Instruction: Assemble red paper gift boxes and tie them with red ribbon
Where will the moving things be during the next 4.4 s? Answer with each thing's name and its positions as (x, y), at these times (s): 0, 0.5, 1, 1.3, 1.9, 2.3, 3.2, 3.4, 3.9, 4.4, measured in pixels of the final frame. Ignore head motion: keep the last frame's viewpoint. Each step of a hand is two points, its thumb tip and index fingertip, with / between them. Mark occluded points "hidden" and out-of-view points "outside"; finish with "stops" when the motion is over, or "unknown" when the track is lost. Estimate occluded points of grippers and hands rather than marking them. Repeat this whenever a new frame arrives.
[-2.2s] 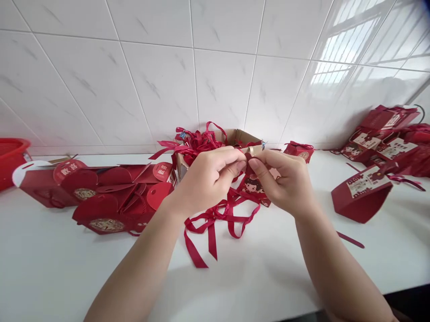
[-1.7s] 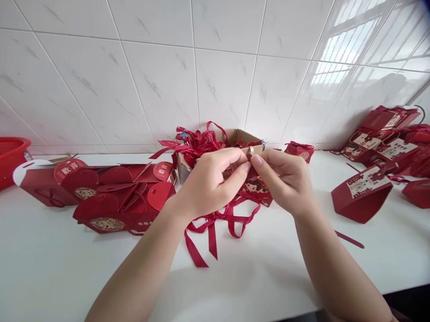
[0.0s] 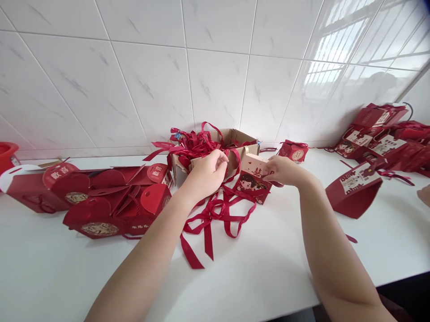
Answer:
gift box with cartoon couple print: (255, 179) (235, 195) (235, 197) (235, 198) (234, 199) (234, 197) (232, 195) (233, 189) (234, 186) (223, 211)
dark red handle strap: (267, 175) (257, 176) (244, 176) (236, 176) (234, 179) (233, 176) (231, 170) (228, 176) (222, 168) (211, 161)
left hand: (226, 164)/(227, 166) (235, 183)/(234, 166) (233, 181)/(230, 183) (238, 181)/(220, 186) (237, 182)/(223, 188) (228, 185)/(226, 184) (231, 183)/(226, 165) (223, 185)/(216, 183) (207, 168)/(203, 174) (200, 134)/(190, 125)
right hand: (263, 180)/(271, 182) (249, 197)/(249, 197) (248, 194)/(249, 193) (244, 183)/(242, 184) (246, 183)/(241, 185) (238, 179)/(245, 180) (237, 174)/(245, 175) (240, 169)/(247, 171) (244, 165)/(249, 167) (233, 185)/(239, 187)

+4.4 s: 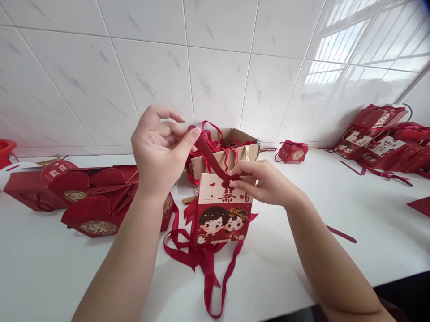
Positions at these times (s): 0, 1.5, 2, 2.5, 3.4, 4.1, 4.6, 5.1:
gift box with cartoon couple print: (224, 210) (229, 205) (227, 188) (237, 177) (235, 178) (243, 183) (244, 185) (244, 182)
dark red handle strap: (212, 159) (218, 191) (225, 190) (221, 184) (219, 175) (219, 159) (224, 154) (226, 151)
left hand: (201, 132)/(191, 122) (215, 186)/(244, 182) (231, 198)/(248, 177) (222, 177)/(242, 181) (232, 177)/(246, 174) (240, 166)/(238, 161) (241, 162)/(237, 157) (231, 159)/(232, 150)
right hand: (234, 184)/(240, 186) (249, 188)/(249, 193) (253, 182)/(255, 191) (249, 172)/(244, 173) (253, 170)/(249, 181) (240, 172)/(246, 156) (241, 165)/(249, 158) (244, 164)/(249, 158)

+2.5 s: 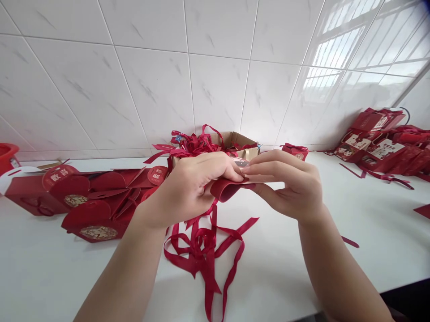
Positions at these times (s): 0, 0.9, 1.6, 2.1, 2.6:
gift box with cartoon couple print: (239, 182) (236, 184) (244, 188) (245, 190) (246, 187)
dark red handle strap: (222, 190) (220, 180) (221, 164) (225, 159) (227, 156)
left hand: (223, 183)/(243, 187) (233, 183)/(247, 180) (241, 171)/(239, 166) (242, 167)/(238, 162) (232, 164)/(232, 155)
right hand: (250, 178)/(245, 178) (254, 175)/(250, 187) (241, 178)/(247, 162) (242, 170)/(250, 163) (244, 169)/(250, 163)

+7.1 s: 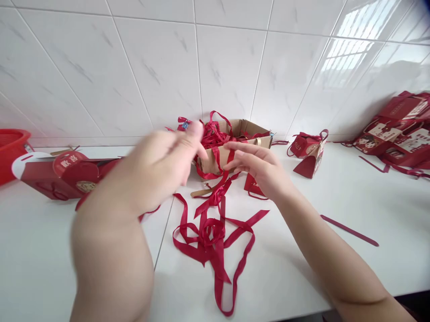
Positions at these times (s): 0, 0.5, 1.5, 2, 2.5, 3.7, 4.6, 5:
long red satin ribbon: hidden (218, 195) (303, 115) (293, 133) (362, 204) (309, 193) (295, 199) (295, 199)
right hand: (238, 152)/(228, 147) (225, 205)/(249, 215) (346, 124)/(324, 136) unknown

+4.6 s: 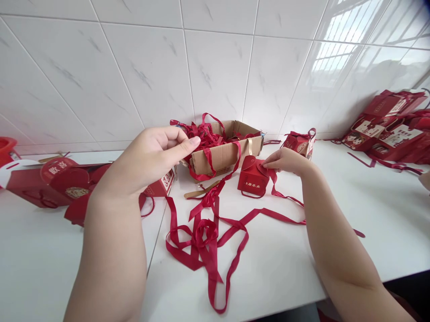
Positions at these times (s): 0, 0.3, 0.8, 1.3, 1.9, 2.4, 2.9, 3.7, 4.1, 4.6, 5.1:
small red gift box with gold lettering: (254, 176) (254, 176) (253, 176) (249, 179) (236, 187) (235, 186) (236, 189) (239, 196) stops
long red satin ribbon: (286, 197) (285, 197) (285, 197) (286, 196) (268, 193) (268, 193) (242, 159) (256, 189) (255, 189) (253, 193) (253, 193)
left hand: (200, 141)/(188, 157) (202, 143)/(189, 158) (202, 143)/(189, 159) (210, 147)/(193, 161) (239, 178)/(244, 179) (238, 175)/(240, 179) (232, 143)/(234, 144) (228, 164)/(228, 169) (227, 165)/(227, 168) (229, 162)/(227, 173) (224, 162)/(224, 169)
right hand: (265, 167)/(263, 169) (267, 169)/(261, 170) (263, 165)/(263, 157) (255, 167)/(259, 166) (242, 175)/(248, 171) (243, 177)/(247, 171) (248, 160)/(241, 171) (233, 163)/(248, 171) (233, 168)/(252, 170) (231, 170)/(246, 173) (230, 169)/(244, 175)

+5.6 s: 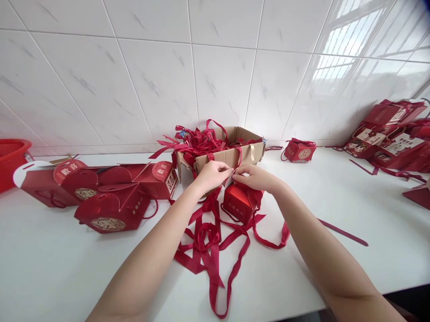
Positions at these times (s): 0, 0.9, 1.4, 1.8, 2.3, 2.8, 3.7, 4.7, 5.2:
long red satin ribbon: (255, 199) (255, 198) (216, 165) (206, 161) (203, 158) (208, 159) (211, 151) (219, 148) (271, 139)
left hand: (234, 170)/(233, 177) (229, 165)/(226, 169) (189, 128)/(182, 132) (168, 116)/(155, 121) (149, 105)/(140, 111) (179, 130)/(160, 112) (200, 99)/(193, 99) (204, 94)/(191, 115) (219, 91)/(207, 112)
right hand: (233, 178)/(237, 184) (234, 181)/(235, 187) (249, 178)/(253, 175) (258, 212)/(253, 201) (265, 172)/(258, 167) (271, 159)/(264, 155) (296, 116)/(289, 127) (287, 102)/(285, 113) (290, 99)/(286, 113)

